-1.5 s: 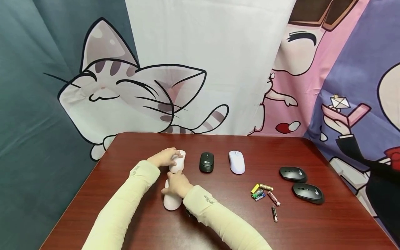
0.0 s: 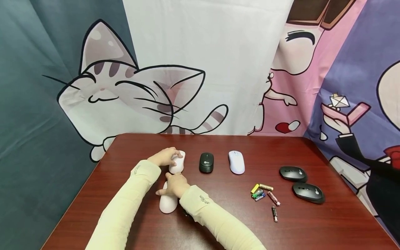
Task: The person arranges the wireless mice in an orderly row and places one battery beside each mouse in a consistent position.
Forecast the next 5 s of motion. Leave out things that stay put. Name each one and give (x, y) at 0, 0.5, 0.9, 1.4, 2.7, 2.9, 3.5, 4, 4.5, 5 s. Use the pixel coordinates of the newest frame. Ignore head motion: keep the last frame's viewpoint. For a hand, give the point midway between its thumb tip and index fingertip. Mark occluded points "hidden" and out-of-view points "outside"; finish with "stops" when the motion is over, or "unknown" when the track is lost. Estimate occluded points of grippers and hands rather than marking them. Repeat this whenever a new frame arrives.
left hand: (178, 162) (177, 161) (173, 159) (166, 157) (171, 184) (172, 187) (176, 196) (176, 195) (175, 196) (173, 198)
right hand: (161, 186) (162, 183) (165, 183) (177, 180) (248, 172) (262, 176) (296, 187) (306, 194) (303, 195) (299, 195)

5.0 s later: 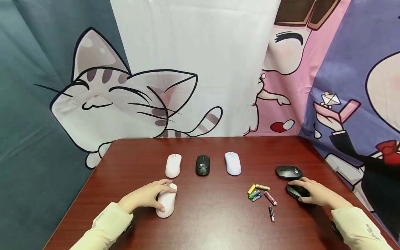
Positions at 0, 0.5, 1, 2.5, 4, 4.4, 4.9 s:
black wireless mouse: (300, 193) (294, 190) (279, 176) (205, 171) (199, 195) stops
right hand: (295, 194) (286, 188) (272, 171) (199, 167) (191, 189) (190, 189) (203, 177)

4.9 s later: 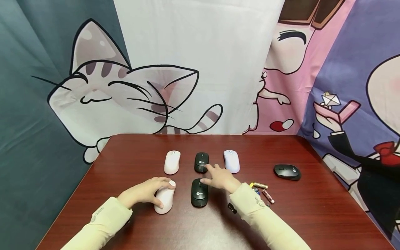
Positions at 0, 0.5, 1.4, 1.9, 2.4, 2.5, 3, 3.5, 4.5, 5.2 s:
black wireless mouse: (287, 172) (287, 172) (286, 170) (286, 172) (285, 171) (285, 171) (284, 171) (283, 165) (263, 161) (241, 173)
right hand: (202, 175) (235, 165) (276, 168) (280, 173) (280, 173) (280, 172) (279, 172) (277, 163) (258, 154) (235, 164)

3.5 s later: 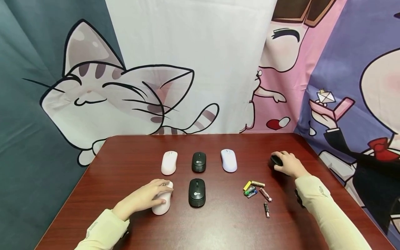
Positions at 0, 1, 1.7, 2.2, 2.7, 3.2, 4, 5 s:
black wireless mouse: (279, 163) (260, 160) (238, 172) (232, 184) (232, 191) stops
right hand: (274, 161) (254, 152) (232, 163) (226, 177) (224, 184) stops

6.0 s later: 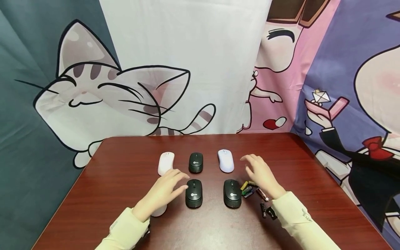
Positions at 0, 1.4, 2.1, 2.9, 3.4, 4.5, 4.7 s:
yellow battery: (244, 185) hidden hidden hidden hidden (223, 159) (209, 154)
gold battery: (256, 184) (256, 184) (256, 184) (263, 175) (267, 169) (266, 164) (264, 166)
green battery: (247, 191) (247, 191) (251, 196) (255, 201) stops
blue battery: (249, 194) (249, 194) (249, 194) (257, 205) stops
left hand: (188, 184) (249, 185) (250, 186) (253, 184) (253, 182) (223, 162) (210, 155)
right hand: (244, 164) (277, 156) (281, 157) (278, 156) (272, 156) (264, 165) (264, 164)

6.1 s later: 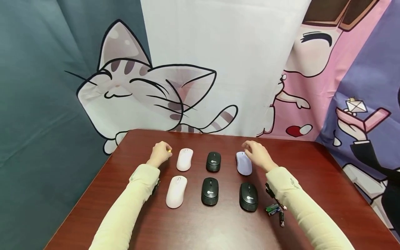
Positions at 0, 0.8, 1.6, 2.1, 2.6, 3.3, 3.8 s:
yellow battery: (169, 151) (169, 153) (170, 157) (176, 157) hidden hidden (176, 160)
left hand: (169, 152) (170, 154) (170, 158) (175, 157) (177, 157) (177, 156) (174, 152)
right hand: (244, 149) (190, 149) (180, 158) (180, 159) (180, 159) (180, 157) (179, 147)

